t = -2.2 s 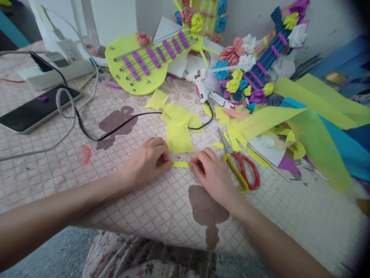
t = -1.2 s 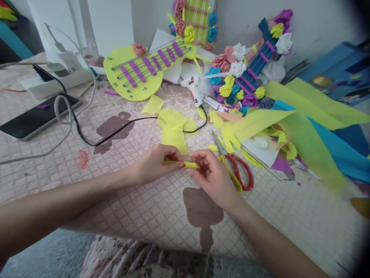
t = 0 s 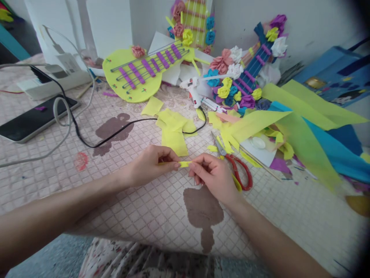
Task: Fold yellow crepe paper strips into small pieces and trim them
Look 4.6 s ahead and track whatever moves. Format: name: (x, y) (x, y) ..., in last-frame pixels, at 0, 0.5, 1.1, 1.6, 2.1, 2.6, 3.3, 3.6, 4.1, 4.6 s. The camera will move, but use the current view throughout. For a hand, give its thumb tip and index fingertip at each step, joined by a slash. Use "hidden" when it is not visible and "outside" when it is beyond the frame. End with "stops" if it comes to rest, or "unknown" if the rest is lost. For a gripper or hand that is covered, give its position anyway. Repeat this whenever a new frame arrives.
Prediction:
red and yellow scissors: (232, 164) (232, 164) (232, 164) (232, 164) (225, 166) (258, 161) (242, 166) (239, 167) (233, 169) (234, 176)
narrow folded yellow paper strip: (182, 164) (182, 164) (181, 159) (188, 164) (223, 147) (221, 148) (222, 149) (222, 149) stops
left hand: (181, 166)/(178, 168) (181, 166)/(179, 167) (177, 151)/(177, 155) (188, 161)/(183, 164) (219, 143)/(216, 147) (215, 145)/(213, 148) (213, 145)/(211, 150) stops
right hand: (190, 163)/(190, 169) (189, 165)/(190, 170) (196, 161)/(198, 167) (199, 161)/(198, 166) (227, 171)/(233, 163) (252, 167)/(262, 160) (242, 174)/(250, 164) (239, 176)/(246, 166) (235, 177)/(239, 169) (236, 184)/(240, 175)

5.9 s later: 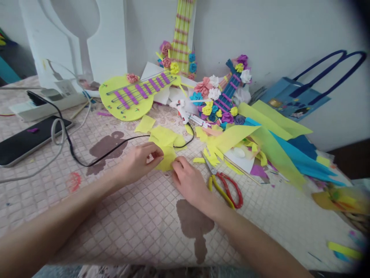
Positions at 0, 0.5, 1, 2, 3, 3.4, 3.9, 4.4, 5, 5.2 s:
red and yellow scissors: (220, 183) (220, 183) (220, 183) (231, 176) (222, 180) stops
yellow crepe paper rectangle: (165, 160) (165, 160) (165, 160) (165, 160) (165, 160) (165, 160) (162, 180) (160, 185) (161, 181) (161, 184)
left hand: (160, 157)/(161, 159) (170, 169)/(172, 170) (179, 160)/(180, 159) (201, 153)/(202, 149) (161, 145)/(160, 146) (159, 160)/(160, 154) (153, 185)/(158, 189) (155, 192)/(156, 196) (151, 182)/(159, 184) (150, 180)/(157, 180)
right hand: (176, 173)/(172, 171) (204, 161)/(199, 158) (222, 163)/(224, 165) (228, 183)/(237, 170) (189, 174)/(186, 170) (179, 166)/(176, 167) (172, 196)/(167, 188) (171, 198)/(168, 193) (174, 187)/(170, 188) (177, 188)/(172, 187)

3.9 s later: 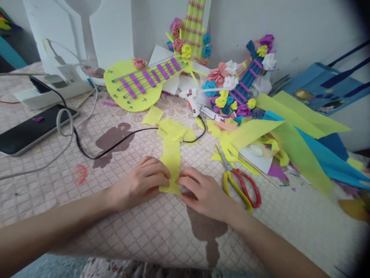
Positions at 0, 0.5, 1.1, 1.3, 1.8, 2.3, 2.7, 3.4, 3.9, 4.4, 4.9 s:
left hand: (163, 182)/(168, 188) (164, 191)/(166, 194) (160, 179)/(169, 182) (160, 177)/(167, 178) (156, 166)/(165, 159) (168, 195)/(171, 193) (165, 189)/(167, 193) (169, 187)/(168, 192) (170, 187)/(171, 190) (170, 190)/(171, 192) (167, 195)/(168, 198)
right hand: (182, 194)/(177, 186) (182, 197)/(178, 192) (186, 186)/(181, 187) (189, 188)/(184, 187) (188, 191)/(183, 195) (186, 190)/(183, 194) (185, 191)/(184, 193) (187, 189)/(186, 192) (183, 187)/(183, 189) (182, 193)/(178, 194) (184, 195)/(183, 196)

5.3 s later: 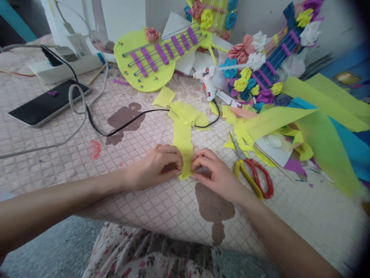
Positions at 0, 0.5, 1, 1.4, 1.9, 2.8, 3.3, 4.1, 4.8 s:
right hand: (193, 174)/(193, 173) (191, 173)/(190, 173) (195, 183)/(194, 177) (195, 187)/(194, 179) (193, 175)/(192, 176) (193, 174)/(193, 175) stops

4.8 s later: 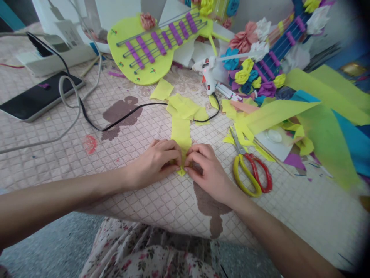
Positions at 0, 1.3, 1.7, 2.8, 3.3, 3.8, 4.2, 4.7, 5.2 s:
left hand: (178, 165)/(180, 167) (175, 160)/(178, 164) (182, 166)/(180, 161) (182, 167)/(179, 163) (182, 166)/(179, 162) (181, 162)/(179, 160) (180, 133)/(181, 133) (175, 134)/(174, 127) (174, 143)/(170, 140)

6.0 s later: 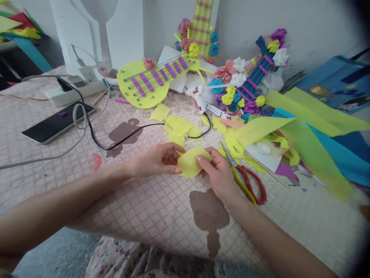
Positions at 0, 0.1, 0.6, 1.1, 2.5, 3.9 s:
yellow crepe paper rectangle: (193, 162) (192, 162) (185, 171) stops
left hand: (184, 169)/(185, 156) (182, 170)/(180, 163) (179, 163)/(176, 163) (176, 161)/(175, 154) (178, 181)/(180, 180) (180, 175)/(180, 179)
right hand: (197, 157)/(198, 160) (198, 157)/(199, 160) (190, 169)/(192, 158) (196, 174)/(190, 172) (195, 181)/(191, 179) (193, 181)/(191, 182)

